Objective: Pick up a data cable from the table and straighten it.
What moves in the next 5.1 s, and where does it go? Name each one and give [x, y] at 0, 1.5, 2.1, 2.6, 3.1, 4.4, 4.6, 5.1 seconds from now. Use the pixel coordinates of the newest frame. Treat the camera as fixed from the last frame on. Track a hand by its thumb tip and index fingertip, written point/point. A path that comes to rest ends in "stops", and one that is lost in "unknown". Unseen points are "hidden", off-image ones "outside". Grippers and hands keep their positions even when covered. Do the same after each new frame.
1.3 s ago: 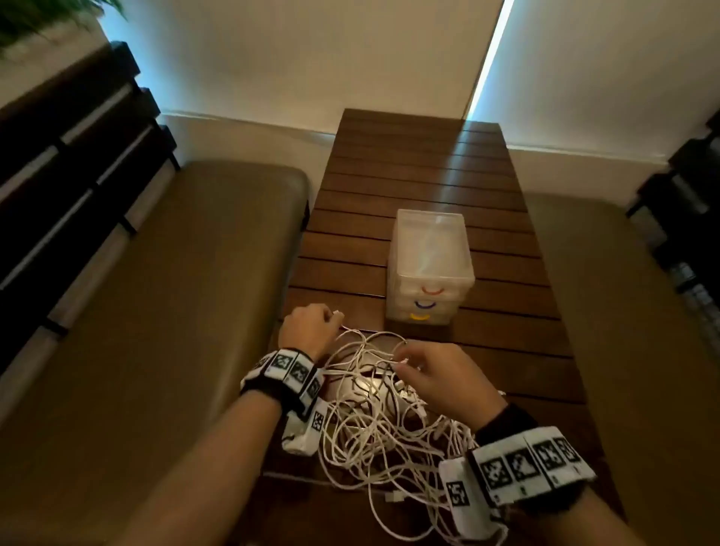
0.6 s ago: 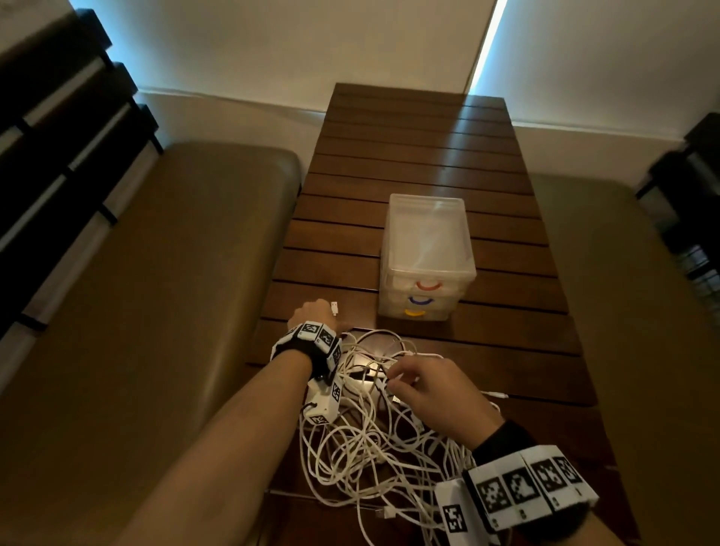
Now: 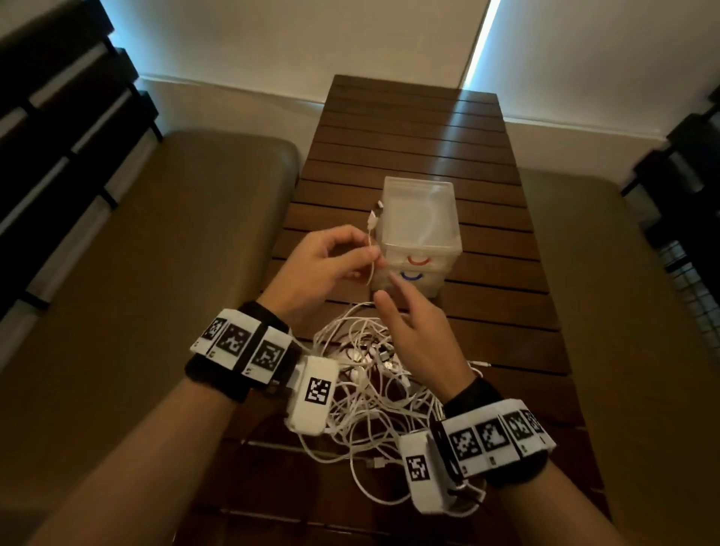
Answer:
white USB data cables with gathered plugs: [371, 234] [347, 330] [249, 275] outside [248, 310] [299, 319] [294, 334] [290, 337]
left hand: [373, 251]/[377, 259] [356, 338]/[352, 351] [269, 249]/[288, 250] outside/[62, 205] [267, 298]/[272, 344] [306, 301]/[342, 313] [310, 316]/[352, 308] [302, 308]/[354, 323]
right hand: [378, 293]/[381, 273] [361, 342]/[365, 371] [331, 343]/[332, 359] [321, 332]/[319, 321] [347, 324]/[348, 327] [339, 309]/[336, 310] [324, 330]/[311, 329] [328, 349]/[332, 332]

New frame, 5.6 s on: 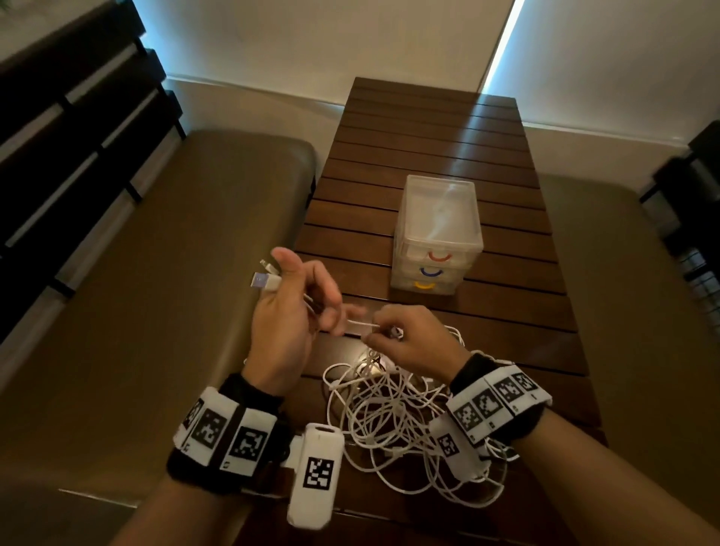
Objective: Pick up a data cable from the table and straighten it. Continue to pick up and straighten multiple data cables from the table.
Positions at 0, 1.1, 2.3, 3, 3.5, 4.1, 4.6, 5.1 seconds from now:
white USB data cables with gathered plugs: [281, 288] [292, 299] [320, 308] [368, 344] [286, 283] [387, 356] [372, 341] [340, 323]
tangled pile of white cables: [396, 411] [407, 403] [403, 383] [416, 399] [410, 372] [417, 391] [419, 383] [408, 382]
left hand: [284, 248]/[338, 300] [276, 289]/[295, 280] [313, 292]/[329, 285] [390, 329]/[381, 353] [295, 244]/[317, 278] [383, 354]/[407, 324] [386, 338]/[384, 329] [343, 306]/[353, 285]
right hand: [363, 335]/[385, 349] [402, 305]/[401, 336] [396, 306]/[400, 329] [377, 350]/[397, 379] [383, 334]/[385, 349] [390, 353]/[397, 366] [390, 354]/[387, 354] [385, 356]/[394, 373]

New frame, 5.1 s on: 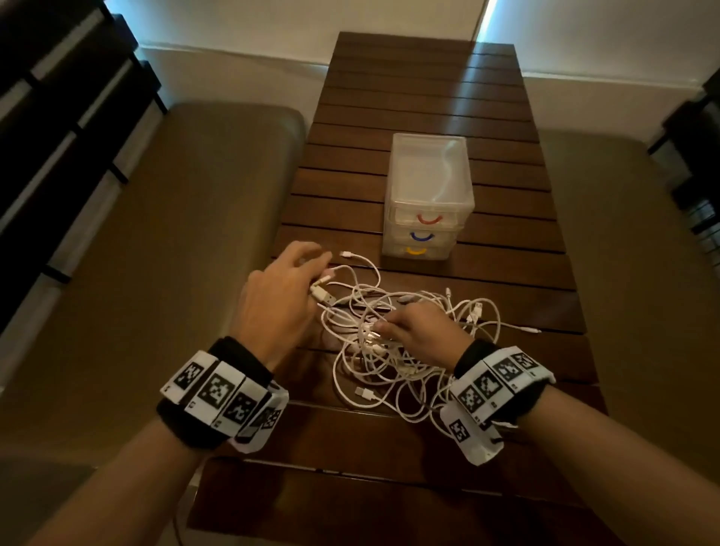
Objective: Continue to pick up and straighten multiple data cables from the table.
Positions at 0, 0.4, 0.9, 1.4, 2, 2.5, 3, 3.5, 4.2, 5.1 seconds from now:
white USB data cables with gathered plugs: [322, 292] [350, 321] [286, 266] [377, 351] [361, 318] [349, 306] [322, 302] [290, 292] [210, 246] [270, 269]
tangled pile of white cables: [399, 349] [406, 355] [400, 349] [407, 361] [405, 363] [403, 365] [396, 362] [387, 366] [391, 366] [391, 359]
left hand: [324, 274]/[333, 252] [369, 334]/[384, 312] [298, 262]/[309, 275] [380, 337]/[413, 304] [359, 311]/[362, 316] [356, 297]/[359, 310] [333, 293]/[337, 309] [286, 288]/[305, 290] [201, 241]/[211, 242] [285, 244]/[302, 289]
right hand: [374, 323]/[385, 341] [375, 328]/[375, 333] [386, 330]/[386, 332] [383, 333]/[386, 336] [388, 347]/[389, 324] [385, 349]/[378, 333] [377, 312]/[381, 327] [360, 325]/[362, 330] [378, 334]/[376, 334] [359, 327]/[363, 330]

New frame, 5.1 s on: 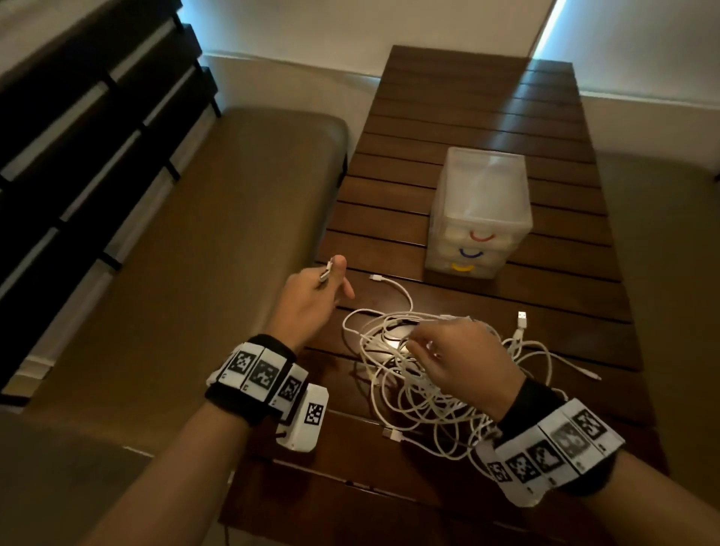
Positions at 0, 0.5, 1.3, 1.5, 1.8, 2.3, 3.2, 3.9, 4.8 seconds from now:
white USB data cables with gathered plugs: [324, 276] [358, 274] [328, 269] [333, 294] [314, 293] [331, 286] [290, 260] [407, 343] [401, 361]
tangled pile of white cables: [433, 381] [433, 381] [433, 381] [433, 381] [433, 381] [440, 389] [477, 393] [483, 394] [477, 386]
left hand: [342, 252]/[352, 297] [364, 269]/[376, 288] [339, 250]/[380, 270] [352, 283]/[385, 302] [323, 266]/[376, 290] [355, 268]/[362, 314] [306, 233]/[314, 277] [411, 335]/[408, 345] [398, 356]/[405, 353]
right hand: [406, 342]/[409, 345] [387, 278]/[396, 274] [348, 282]/[344, 288] [349, 305]/[344, 314] [350, 325]/[364, 340] [411, 308]/[418, 348] [418, 334]/[438, 365] [407, 346]/[406, 362] [404, 360]/[412, 374]

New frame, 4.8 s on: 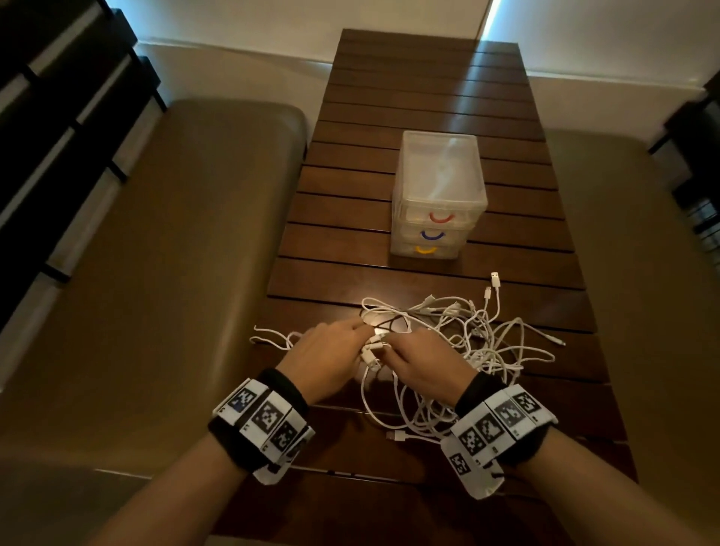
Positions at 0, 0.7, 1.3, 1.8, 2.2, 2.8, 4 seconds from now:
white USB data cables with gathered plugs: [371, 347] [317, 293] [326, 298] [277, 273] [370, 347] [257, 275] [317, 297]
left hand: [368, 342]/[374, 338] [306, 284]/[332, 248] [342, 279]/[342, 301] [263, 256]/[278, 244] [370, 341]/[371, 341] [251, 255]/[261, 273] [300, 303]/[329, 257]
right hand: [373, 345]/[383, 358] [380, 344]/[387, 364] [380, 327]/[399, 353] [380, 337]/[392, 358] [375, 345]/[377, 362] [389, 338]/[400, 353] [389, 338]/[391, 354]

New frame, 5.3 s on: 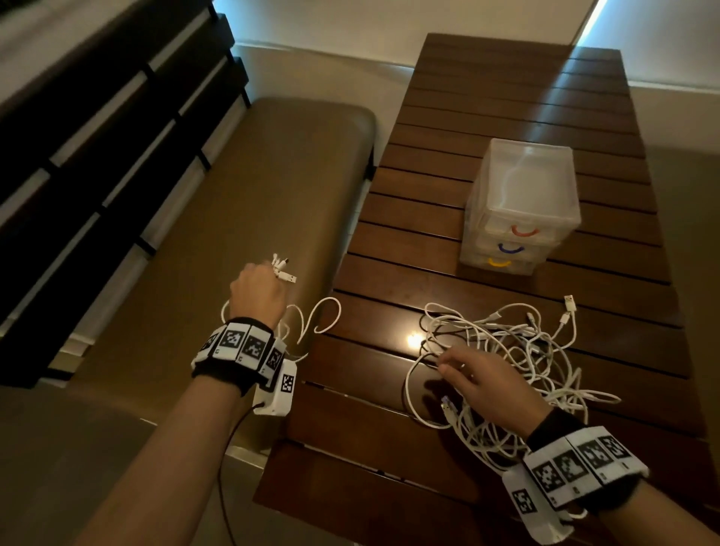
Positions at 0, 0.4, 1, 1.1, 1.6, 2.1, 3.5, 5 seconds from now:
white USB data cables with gathered plugs: [282, 281] [316, 236] [436, 283] [425, 275] [419, 268] [439, 262] [424, 286] [365, 271]
left hand: [265, 274]/[270, 277] [309, 226]/[340, 230] [457, 272]/[481, 291] [452, 260]/[476, 294] [453, 245]/[449, 314] [476, 252]/[457, 288] [451, 267]/[466, 302] [386, 253]/[402, 302]
right hand: [439, 365]/[433, 364] [445, 362]/[440, 366] [412, 339]/[408, 349] [417, 337]/[408, 347] [424, 341]/[430, 363] [525, 290]/[517, 288] [432, 308]/[437, 293] [404, 337]/[398, 334]

